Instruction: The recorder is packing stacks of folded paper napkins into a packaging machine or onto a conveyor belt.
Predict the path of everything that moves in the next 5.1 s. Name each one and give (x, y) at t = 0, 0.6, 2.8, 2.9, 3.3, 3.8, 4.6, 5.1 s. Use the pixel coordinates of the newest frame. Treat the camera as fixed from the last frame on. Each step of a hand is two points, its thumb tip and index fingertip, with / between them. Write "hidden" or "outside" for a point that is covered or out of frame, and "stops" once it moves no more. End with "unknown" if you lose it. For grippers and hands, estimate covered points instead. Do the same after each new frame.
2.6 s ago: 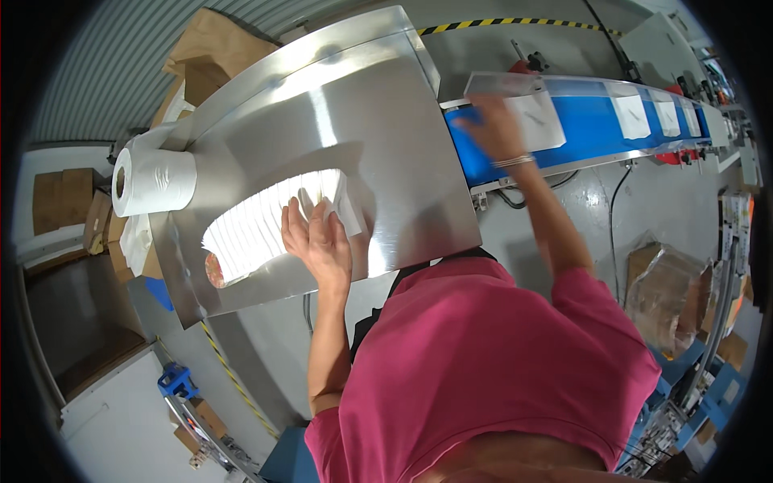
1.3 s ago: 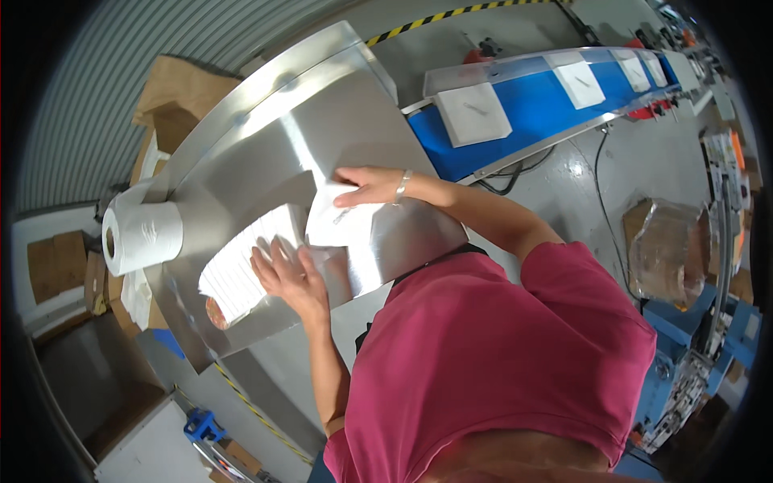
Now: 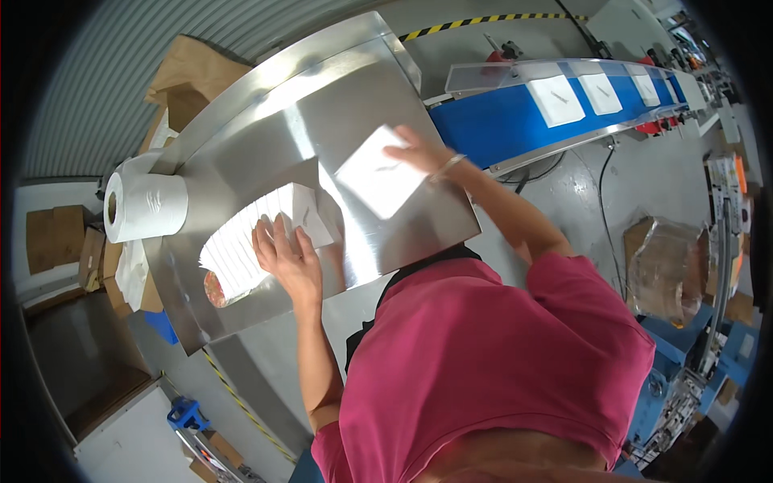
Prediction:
row of folded white napkins: (260, 238) (250, 239) (249, 247) (253, 239) (239, 249) stops
white napkin stack: (382, 171) (543, 110) hidden hidden hidden hidden hidden hidden
white napkin stack: hidden (301, 213) (658, 88) (658, 88) (658, 88) hidden hidden hidden
white napkin stack: hidden hidden (380, 165) (445, 135) (638, 91) stops
white napkin stack: hidden hidden hidden hidden (259, 238) (405, 150) (569, 98) (569, 98)
white napkin stack: hidden hidden hidden hidden hidden hidden (349, 184) (512, 112)
left hand: (299, 232)/(280, 217) (309, 230)/(296, 212) (278, 250)/(259, 232) (281, 246)/(266, 227) (286, 248)/(279, 232) (272, 252)/(254, 237) (264, 252)/(242, 237) (272, 250)/(254, 236)
right hand: (387, 150)/(388, 143) (330, 203)/(308, 179) (422, 139)/(416, 127) (476, 123)/(465, 105) (330, 201)/(308, 175) (435, 132)/(435, 117) (345, 167)/(350, 152) (379, 149)/(374, 129)

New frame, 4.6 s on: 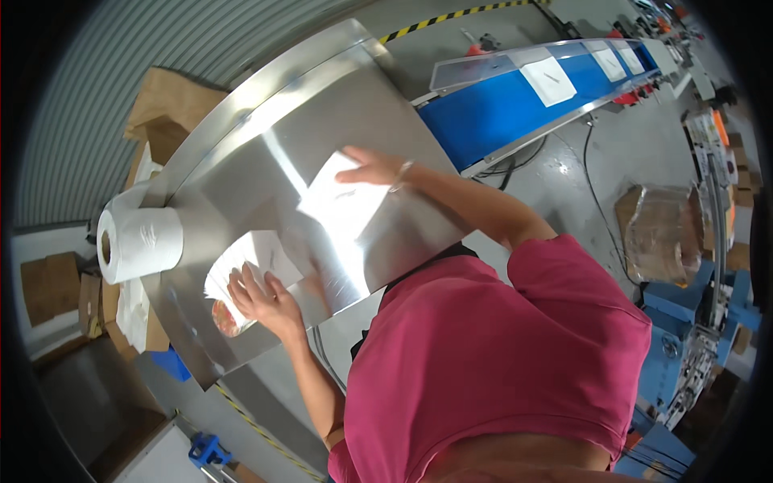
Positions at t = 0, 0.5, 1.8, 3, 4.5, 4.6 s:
row of folded white napkins: (250, 270) (246, 274) (356, 220) (348, 221) (337, 218) (337, 219)
white napkin stack: (344, 196) (491, 101) (491, 101) hidden hidden hidden
white napkin stack: hidden hidden hidden (493, 102) (624, 57) (624, 57)
left hand: (268, 277)/(244, 266) (276, 274)/(256, 263) (395, 229)/(383, 206) (373, 227)/(362, 209) (357, 228)/(330, 217) (352, 229)/(327, 218)
right hand: (336, 180)/(338, 166) (367, 158)/(358, 139) (408, 197)/(389, 169) (487, 95)/(495, 76) (408, 162)/(403, 154) (416, 148)/(414, 145)

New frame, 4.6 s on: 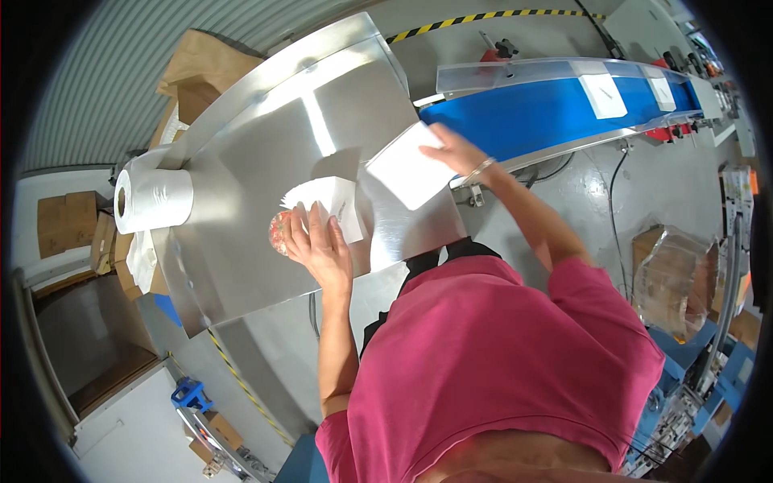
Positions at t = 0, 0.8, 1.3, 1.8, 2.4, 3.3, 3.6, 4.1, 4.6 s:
row of folded white napkins: (322, 206) (313, 206) (323, 209) (307, 200) (322, 208) hidden hidden hidden hidden
white napkin stack: (413, 165) (629, 88) (629, 88) (629, 88) (629, 88) hidden hidden hidden hidden
white napkin stack: hidden (371, 187) (536, 107) (536, 107) (536, 107) hidden hidden hidden hidden
white napkin stack: hidden hidden hidden (331, 209) (506, 119) (645, 98) (645, 98) hidden hidden
white napkin stack: hidden hidden hidden hidden hidden (528, 112) (582, 95) (647, 126) (647, 126)
left hand: (336, 218)/(314, 204) (329, 219)/(302, 207) (324, 224)/(317, 208) (326, 227)/(319, 212) (310, 219)/(295, 209) (409, 190)/(394, 167) (353, 215)/(338, 197) (369, 184)/(361, 171) (522, 335)/(531, 321)
right hand: (418, 148)/(420, 143) (376, 179)/(373, 168) (435, 136)/(432, 106) (346, 206)/(332, 188) (512, 105)/(517, 102) (525, 87)/(529, 83) (589, 79)/(605, 78) (490, 209)/(494, 206) (524, 389)/(528, 386)

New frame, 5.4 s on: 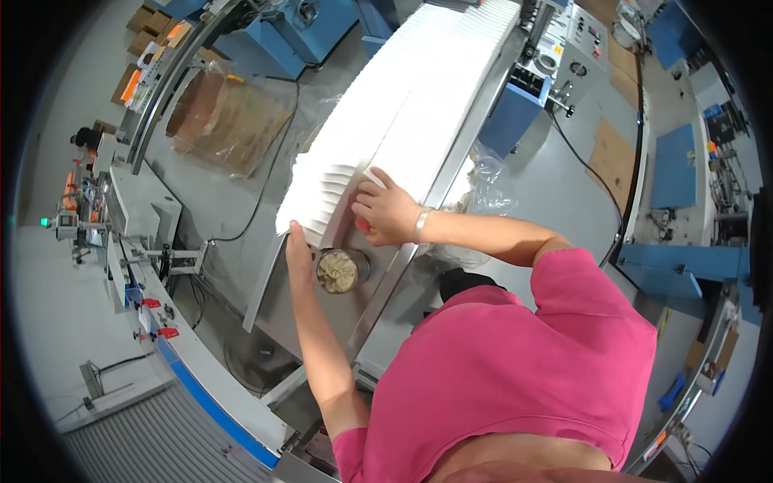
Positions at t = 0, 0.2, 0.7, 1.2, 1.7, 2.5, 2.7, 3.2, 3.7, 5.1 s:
long row of folded white napkins: (335, 163) (337, 158) (351, 142) (349, 142) (347, 146) (310, 214) (289, 259) (288, 262) (298, 249) (308, 225)
clear jar with gold top: (341, 270) (341, 270) (341, 270) (341, 270) (341, 270) (341, 270) (341, 270) (341, 270) (341, 270) (372, 90)
left hand: (291, 221)/(307, 218) (287, 216)/(309, 211) (302, 206)/(304, 205) (302, 210)/(302, 207) (305, 209)/(305, 207) (271, 266)/(281, 256) (253, 303)/(265, 293) (257, 305)/(267, 300) (262, 295)/(271, 290) (259, 304)/(267, 298)
right hand: (369, 237)/(365, 213) (381, 227)/(365, 199) (398, 56)/(399, 54) (397, 57)/(398, 56) (397, 64)/(404, 66) (346, 141)/(358, 129) (321, 193)/(331, 176) (327, 191)/(346, 163) (329, 160)/(360, 153) (367, 98)/(377, 64)

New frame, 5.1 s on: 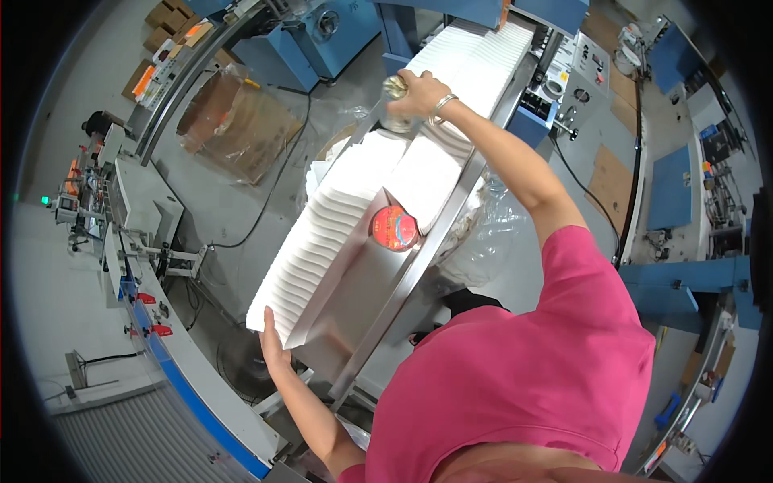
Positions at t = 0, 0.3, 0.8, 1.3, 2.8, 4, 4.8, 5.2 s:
long row of folded white napkins: (324, 229) (325, 233) (324, 235) (320, 241) (320, 251) (288, 283) outside outside
left hand: (265, 309)/(272, 304) (265, 315)/(272, 311) (265, 316)/(272, 313) (264, 316)/(271, 311) (269, 315)/(277, 312) (267, 343)/(263, 335) outside outside
right hand: (390, 110)/(399, 79) (400, 121)/(396, 89) (400, 127)/(396, 99) (395, 161)/(388, 157) (354, 169)/(376, 147) (313, 197)/(303, 191) (279, 478)/(280, 469) outside/(296, 478)

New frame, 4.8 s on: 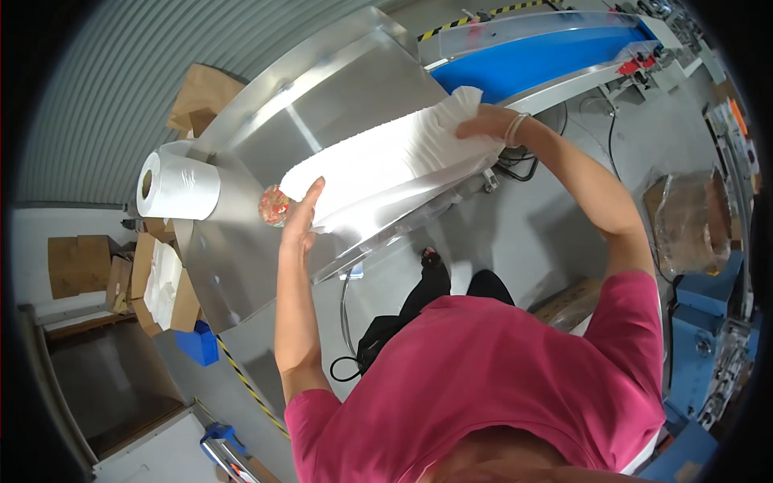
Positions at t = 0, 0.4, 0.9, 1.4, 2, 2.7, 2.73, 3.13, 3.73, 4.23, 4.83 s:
long row of folded white napkins: (384, 163) (344, 165) (356, 151) (351, 155) (358, 151) (351, 152) (351, 153) (350, 153) (341, 153) stops
white napkin stack: hidden hidden hidden hidden (433, 123) (459, 93) (464, 89) (523, 54) stops
white napkin stack: hidden hidden hidden hidden hidden hidden hidden hidden (448, 94) (460, 100) (512, 57)
left hand: (322, 183)/(314, 180) (297, 198)/(247, 197) (445, 154)/(389, 136) (439, 143)/(407, 123) (435, 148)/(426, 127) (428, 147)/(411, 133) (427, 147)/(410, 132) (423, 151)/(413, 132) (437, 146)/(419, 138) (441, 143)/(426, 141) (414, 154)/(399, 131)
right hand: (461, 131)/(463, 133) (410, 141)/(426, 137) (416, 91)/(415, 118) (405, 100)/(407, 121) (439, 118)/(420, 102) (456, 94)/(454, 91) (463, 83)/(463, 82) (453, 107)/(435, 83) (448, 136)/(419, 115) (453, 133)/(435, 119) (513, 56)/(525, 40)

